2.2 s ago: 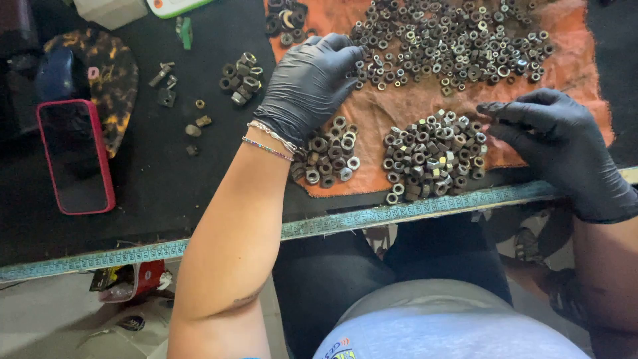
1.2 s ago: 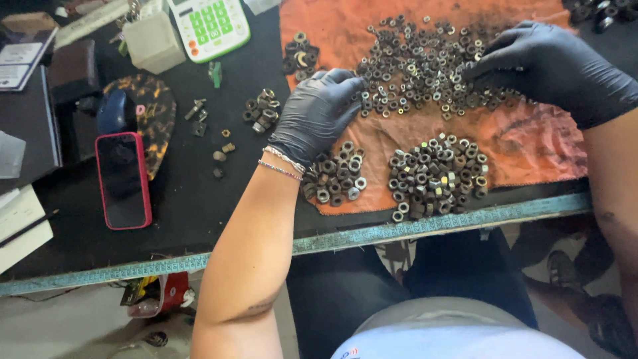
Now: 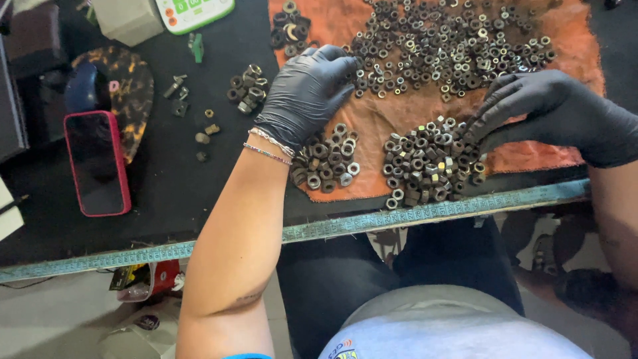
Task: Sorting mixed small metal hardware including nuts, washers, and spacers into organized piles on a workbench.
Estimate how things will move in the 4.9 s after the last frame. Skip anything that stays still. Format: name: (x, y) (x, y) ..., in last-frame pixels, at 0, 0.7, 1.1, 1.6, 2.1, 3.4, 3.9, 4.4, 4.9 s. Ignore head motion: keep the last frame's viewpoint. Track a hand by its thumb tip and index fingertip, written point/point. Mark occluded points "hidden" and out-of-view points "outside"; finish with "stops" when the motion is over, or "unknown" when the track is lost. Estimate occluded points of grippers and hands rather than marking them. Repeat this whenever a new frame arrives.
left hand: (353, 83)/(355, 69) (355, 80)/(356, 63) (351, 87)/(356, 68) (357, 91)/(362, 67) (346, 90)/(361, 38) (356, 82)/(369, 32) (350, 85)/(365, 30) (349, 84)/(358, 26) (353, 90)/(355, 29)
right hand: (488, 151)/(475, 141) (486, 144)/(469, 126) (503, 29)/(506, 25) (472, 51)/(460, 39) (447, 73)/(427, 56) (407, 66)/(396, 50) (404, 82)/(392, 69) (418, 87)/(408, 71) (449, 155)/(428, 156)

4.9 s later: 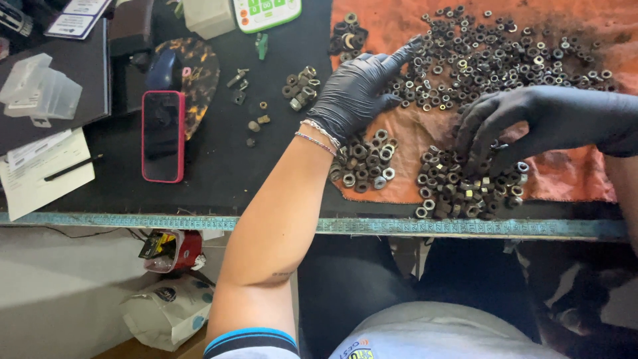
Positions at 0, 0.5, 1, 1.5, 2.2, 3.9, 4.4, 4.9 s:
left hand: (401, 101)/(413, 43) (388, 97)/(414, 46) (390, 78)/(421, 46) (383, 90)/(410, 49) (383, 80)/(411, 41) (453, 53)/(463, 30) (439, 173)/(441, 130) (458, 165)/(469, 135)
right hand: (490, 172)/(468, 170) (518, 30)/(519, 33) (494, 70)/(492, 56) (495, 77)/(488, 69) (514, 58)/(518, 49) (535, 27)/(533, 20) unknown

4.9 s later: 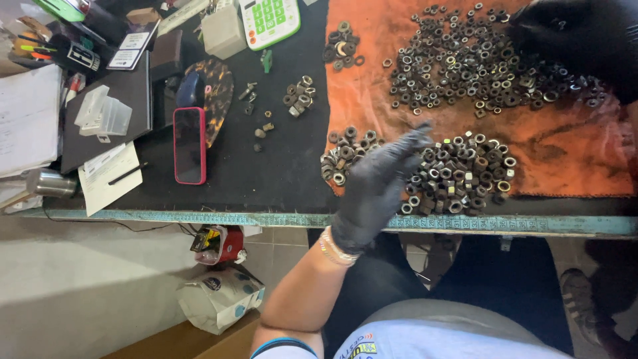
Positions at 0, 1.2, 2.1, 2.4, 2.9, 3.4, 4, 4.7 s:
left hand: (430, 158)/(436, 129) (354, 63)/(359, 53) (353, 127)/(358, 118) (343, 136)/(357, 133) (386, 89)/(396, 68) (383, 103)/(396, 75) stops

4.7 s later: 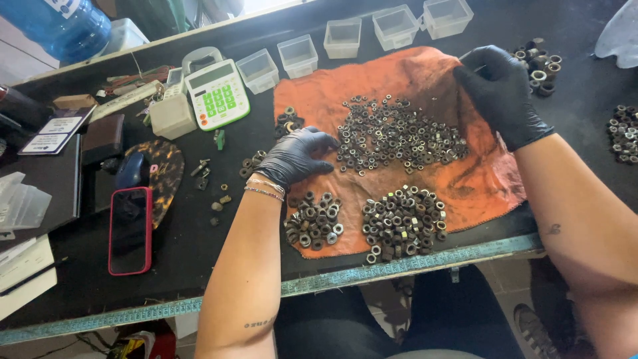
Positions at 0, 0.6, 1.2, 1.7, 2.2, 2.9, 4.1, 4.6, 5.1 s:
heap of small mixed nuts: (399, 136) (399, 136) (396, 134) (394, 134) (394, 133) (386, 132) (395, 130) (389, 128) (382, 126)
left hand: (329, 170)/(337, 147) (327, 170)/(335, 147) (328, 170)/(337, 146) (329, 169)/(337, 147) (333, 160)/(337, 148) (330, 160)/(336, 148) (356, 176)/(360, 170) (356, 166)/(364, 160) (361, 161)/(365, 155)
right hand: (458, 68)/(463, 69) (468, 156)/(469, 161) (435, 125)/(425, 134) (450, 150)/(451, 167) (441, 127)/(427, 127) (425, 137)/(412, 135) (453, 138)/(463, 155) unknown

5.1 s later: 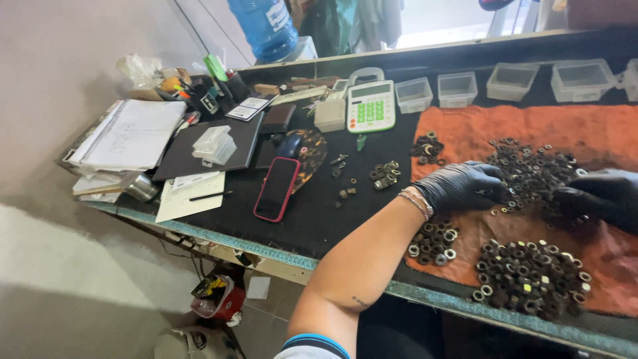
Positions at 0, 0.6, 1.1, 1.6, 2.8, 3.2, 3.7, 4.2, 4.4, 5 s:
left hand: (497, 203)/(504, 199) (470, 196)/(479, 181) (487, 212)/(507, 188) (489, 214)/(502, 199) (463, 186)/(496, 187) (456, 177)/(497, 172) (465, 193)/(479, 185) stops
right hand: (561, 191)/(559, 213) (563, 218)/(559, 214) (549, 201)/(538, 171) (558, 219)/(533, 192) (568, 207)/(565, 197) (579, 215)/(566, 198) (573, 204)/(567, 198) (592, 196)/(585, 184) (571, 207)/(564, 198) (568, 242)/(553, 233)

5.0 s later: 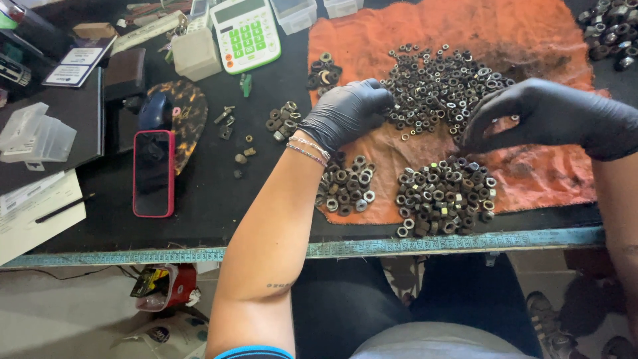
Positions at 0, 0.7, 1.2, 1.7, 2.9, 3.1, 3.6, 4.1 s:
left hand: (381, 118)/(391, 107) (377, 121)/(390, 107) (375, 120)/(388, 106) (377, 120)/(389, 107) (381, 119)/(388, 108) (382, 115)/(390, 104) (397, 129)/(419, 108) (391, 124)/(397, 119)
right hand: (482, 152)/(468, 145) (471, 165)/(446, 151) (473, 157)/(449, 146) (463, 160)/(445, 152) (474, 140)/(458, 128) (486, 94)/(482, 81) (448, 133)/(429, 108) (442, 116)/(430, 103)

